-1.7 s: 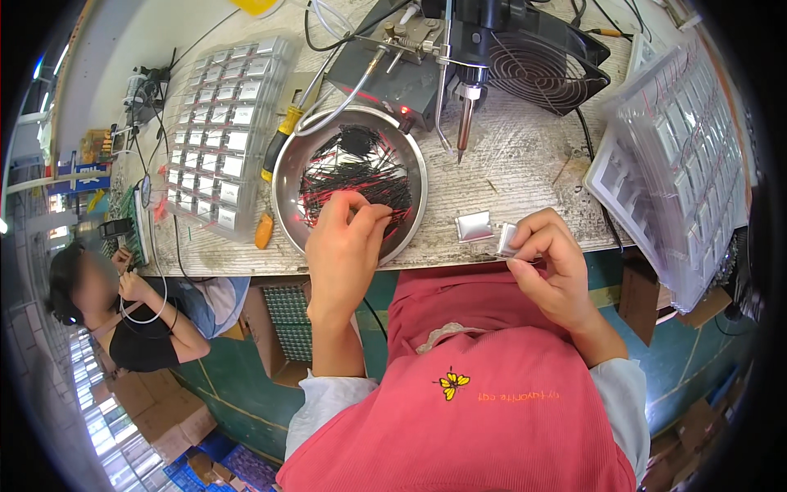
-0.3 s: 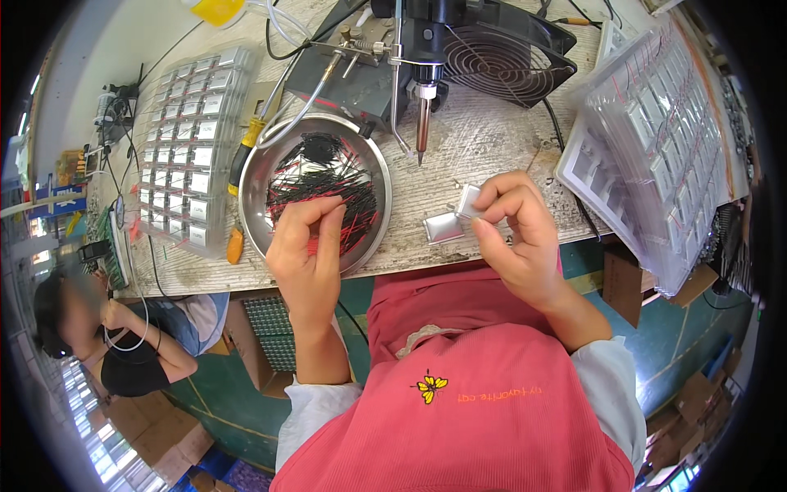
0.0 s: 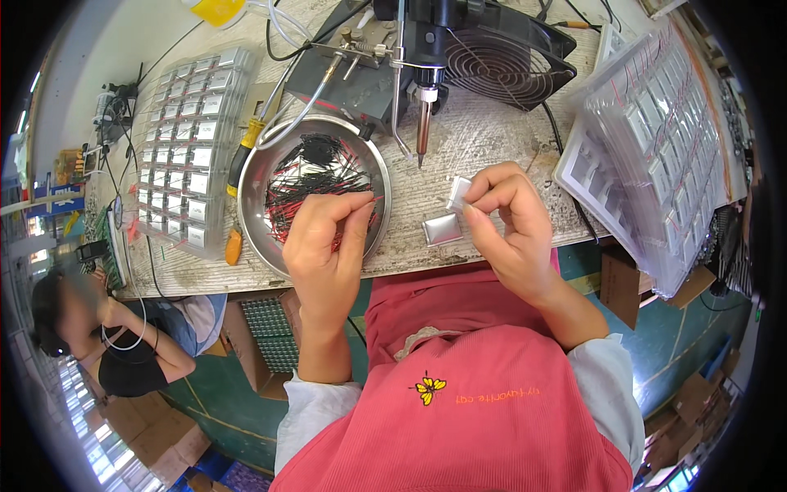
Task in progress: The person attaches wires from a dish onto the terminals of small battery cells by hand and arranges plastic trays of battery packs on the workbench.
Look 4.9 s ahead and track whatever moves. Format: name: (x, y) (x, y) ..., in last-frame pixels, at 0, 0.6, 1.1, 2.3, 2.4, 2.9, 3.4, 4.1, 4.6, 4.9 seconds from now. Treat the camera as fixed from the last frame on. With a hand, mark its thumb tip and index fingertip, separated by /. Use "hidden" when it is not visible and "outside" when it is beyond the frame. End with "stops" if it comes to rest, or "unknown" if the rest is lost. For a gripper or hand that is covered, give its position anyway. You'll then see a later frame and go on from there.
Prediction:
small silver battery cell: (460, 193) (450, 176) (441, 161) (445, 165) (445, 166) (447, 171) (456, 173) (458, 176) (455, 179) (452, 182)
short red wire: (374, 199) (403, 178) (407, 172) (413, 173) (413, 172) (420, 183) (427, 191) (429, 198) (425, 205) (421, 210)
left hand: (365, 206)/(363, 195) (392, 188)/(388, 183) (394, 181)/(391, 178) (401, 182)/(397, 179) (400, 181)/(397, 178) (407, 193)/(404, 191) (321, 204)/(315, 195) (326, 204)/(321, 199) (323, 205)/(312, 187) (324, 204)/(320, 195)

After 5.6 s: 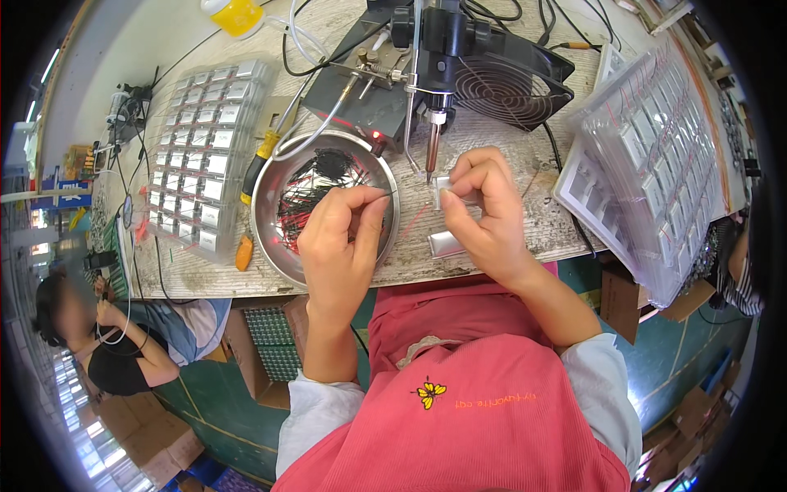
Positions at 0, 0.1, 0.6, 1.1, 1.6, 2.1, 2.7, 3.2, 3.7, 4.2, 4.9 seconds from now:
small silver battery cell: (443, 191) (443, 190) (446, 187) (446, 190) (446, 195) (445, 201) (446, 193) (448, 192) (448, 195) (446, 195) (652, 272)
short black wire: (390, 193) (397, 194) (411, 190) (419, 186) (421, 190) (416, 195) (414, 187) (417, 186) (417, 190) (416, 191) hidden
left hand: (379, 203)/(374, 196) (385, 202)/(380, 195) (399, 199)/(394, 195) (404, 197)/(400, 189) (404, 197)/(401, 192) (404, 205)/(399, 201) (400, 195)/(394, 190) (404, 197)/(398, 191) (406, 200)/(400, 195) (405, 201)/(399, 195) (300, 233)/(303, 233)
right hand: (445, 200)/(458, 192) (444, 200)/(457, 192) (445, 199)/(459, 191) (444, 206)/(459, 198) (444, 209)/(457, 204) (437, 216)/(451, 212) (436, 209)/(449, 203) (438, 206)/(453, 200) (440, 207)/(456, 201) (437, 207)/(454, 201) (594, 271)/(617, 282)

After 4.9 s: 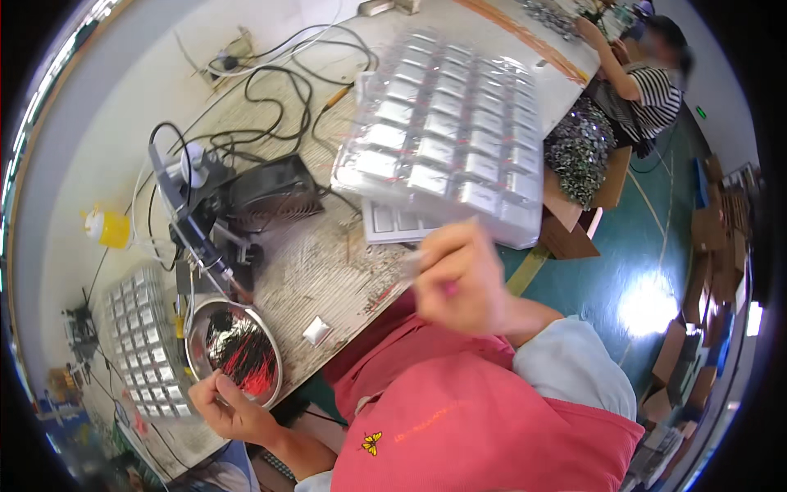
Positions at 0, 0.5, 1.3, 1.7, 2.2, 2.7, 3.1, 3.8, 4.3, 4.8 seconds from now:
small silver battery cell: (413, 263) (522, 210) (532, 209) (532, 209) (532, 209) (532, 209) (539, 201) outside (177, 452) (185, 407)
clear plastic tray of wired batteries: (448, 129) (448, 129) (448, 129) (448, 129) (448, 129) (462, 123) (463, 108) (157, 212) (122, 366) (155, 335)
left hand: (217, 376)/(220, 375) (375, 321)/(372, 316) (445, 266)/(436, 245) (453, 271)/(435, 238) (487, 275)/(483, 252) (427, 222)/(418, 200) (451, 191)/(382, 165) (166, 440)/(112, 409) (147, 451)/(126, 450) (161, 406)/(141, 407)
right hand: (415, 280)/(430, 277) (507, 225)/(521, 223) (557, 89)/(547, 94) (509, 60)/(515, 63) (514, 37)/(521, 37) (516, 17)/(524, 17) (532, 2)/(536, 8) outside (102, 249)/(115, 246) (145, 233)/(157, 221)

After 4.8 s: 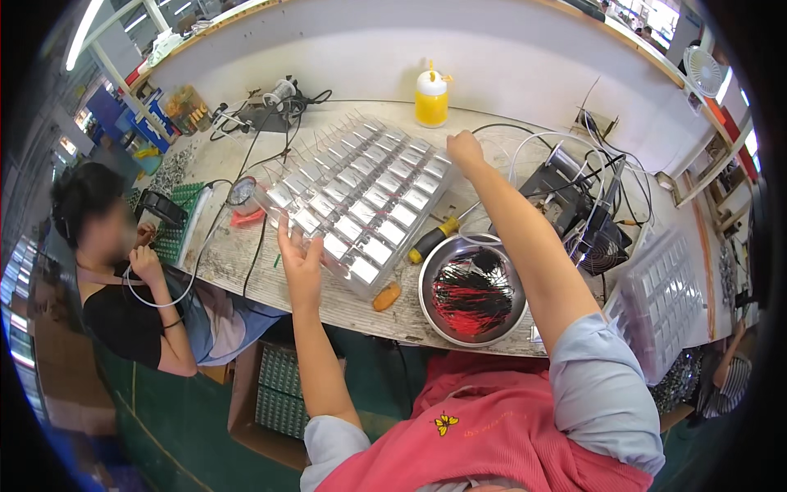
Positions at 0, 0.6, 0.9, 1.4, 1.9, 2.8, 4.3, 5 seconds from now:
left hand: (318, 240)/(285, 215) (317, 245)/(269, 240) (371, 289)/(359, 276) (377, 295)/(358, 283) (593, 405)/(609, 388) (610, 402)/(610, 384) (655, 417)/(657, 417) (634, 431)/(637, 427)
right hand: (444, 137)/(454, 141) (439, 144)/(449, 148) (414, 96)/(420, 103) (615, 164)/(596, 170) (601, 402)/(597, 401) (622, 178)/(620, 174) unknown

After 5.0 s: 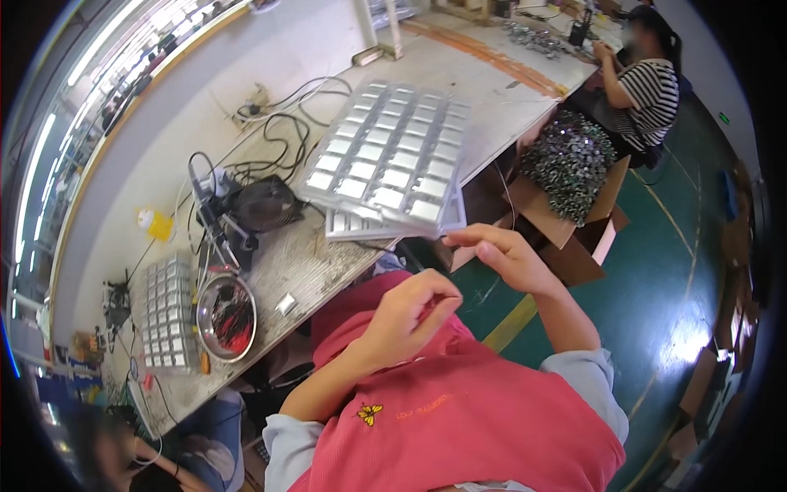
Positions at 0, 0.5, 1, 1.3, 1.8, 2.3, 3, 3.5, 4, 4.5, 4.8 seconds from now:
thin silver wire piece: hidden hidden hidden hidden hidden hidden (329, 321) (332, 331) (327, 339) (338, 335) (337, 340)
left hand: (453, 304)/(450, 297) (421, 323)/(419, 312) (356, 304)/(355, 285) (340, 302)/(344, 298) (347, 329)/(341, 314) (337, 324)/(335, 319) (330, 334)/(319, 314) (323, 339)/(319, 326) (319, 341)/(326, 342) (330, 343)/(323, 337) (333, 351)/(334, 349)
right hand: (474, 252)/(451, 239) (387, 256)/(373, 263) (377, 303)/(376, 300) (369, 299)/(356, 288) (359, 322)/(361, 316) (353, 321)/(350, 317) (329, 318)/(339, 320) (339, 337)/(344, 332) (348, 332)/(327, 326) (344, 336)/(354, 336) (354, 335)/(341, 330)

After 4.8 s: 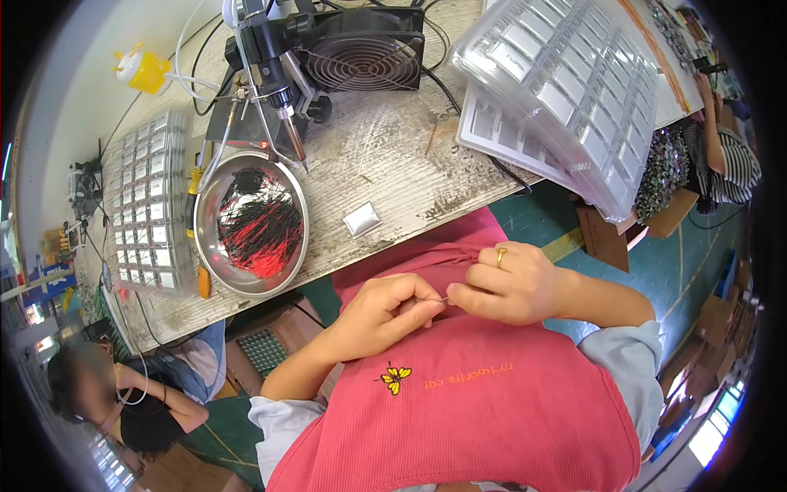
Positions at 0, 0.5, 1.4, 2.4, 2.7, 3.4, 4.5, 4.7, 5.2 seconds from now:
thin silver wire piece: (444, 299) (439, 283) (436, 257) hidden hidden hidden (397, 276) (403, 267) (413, 261)
small silver battery cell: hidden hidden hidden (520, 62) (503, 52) (506, 118) (392, 252) (398, 250) (406, 233)
left hand: (434, 312)/(432, 307) (421, 289)/(421, 280) (394, 284)/(405, 257) (219, 449)/(367, 480) (190, 466)/outside (212, 403)/(309, 395) (367, 264)/(373, 268) (376, 263)/(385, 264) (263, 238)/(259, 231)
right hand: (468, 296)/(462, 291) (449, 291)/(455, 278) (468, 268)/(472, 245) (552, 81)/(563, 77) (513, 58)/(530, 51) (520, 122)/(556, 128) (414, 275)/(418, 267) (419, 270)/(423, 262) (426, 259)/(435, 248)

